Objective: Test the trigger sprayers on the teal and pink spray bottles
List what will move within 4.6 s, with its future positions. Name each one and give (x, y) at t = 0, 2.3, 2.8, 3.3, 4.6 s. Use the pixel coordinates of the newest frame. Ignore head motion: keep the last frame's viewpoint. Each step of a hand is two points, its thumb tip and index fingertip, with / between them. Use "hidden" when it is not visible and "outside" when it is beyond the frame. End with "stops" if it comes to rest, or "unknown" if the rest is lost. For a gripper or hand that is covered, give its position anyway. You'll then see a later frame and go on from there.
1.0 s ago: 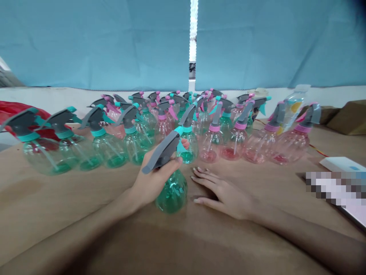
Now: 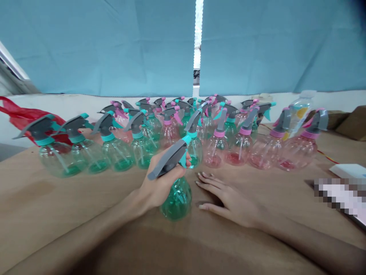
left hand: (186, 168)/(189, 164) (185, 167)/(190, 163) (186, 169)/(194, 151) unknown

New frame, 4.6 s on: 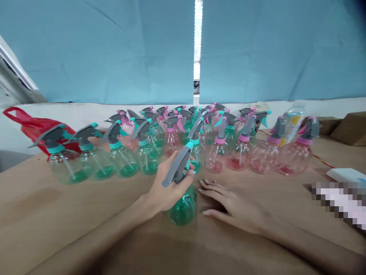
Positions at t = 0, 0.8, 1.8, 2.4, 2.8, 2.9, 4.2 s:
teal spray bottle with grey trigger head: (182, 190) (177, 192) (170, 156) (170, 152) (170, 148) stops
left hand: (192, 171)/(193, 167) (192, 175)/(188, 153) (152, 199)/(157, 192) (153, 199)/(158, 192) (154, 199)/(158, 192) (154, 198)/(159, 191) (173, 185)/(174, 178)
right hand: (207, 216)/(199, 190) (178, 223)/(184, 186) (165, 168)/(178, 151) (165, 161)/(177, 148) (181, 163)/(187, 155) (194, 162)/(199, 155) (190, 157)/(200, 149)

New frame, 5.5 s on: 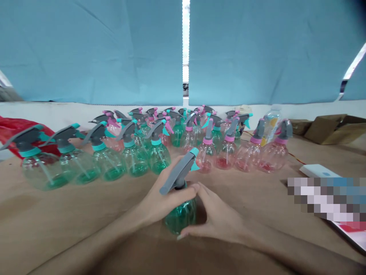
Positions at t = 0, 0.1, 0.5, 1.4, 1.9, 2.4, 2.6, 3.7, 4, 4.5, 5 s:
teal spray bottle with grey trigger head: (181, 200) (180, 199) (177, 193) (178, 184) (180, 185) (181, 185) (180, 184) (176, 184) stops
left hand: (196, 183)/(195, 172) (196, 183)/(194, 172) (184, 180)/(188, 174) (183, 175)/(186, 166) (184, 175)/(189, 157) (185, 174)/(189, 160) (186, 173)/(189, 163) (183, 173)/(187, 168) (184, 173)/(186, 164) (184, 172)/(189, 158) (184, 172)/(189, 158)
right hand: (181, 241)/(180, 190) (182, 243)/(180, 190) (206, 220)/(198, 185) (206, 212)/(199, 185) stops

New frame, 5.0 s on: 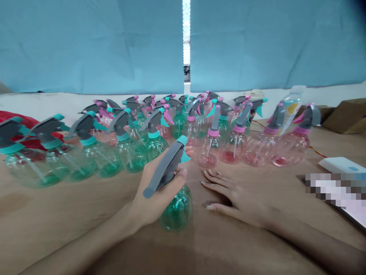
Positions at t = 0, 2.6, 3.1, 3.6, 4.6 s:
left hand: (184, 171)/(190, 154) (183, 183)/(194, 168) (187, 179)/(199, 154) (187, 177)/(197, 158) (186, 177)/(188, 172)

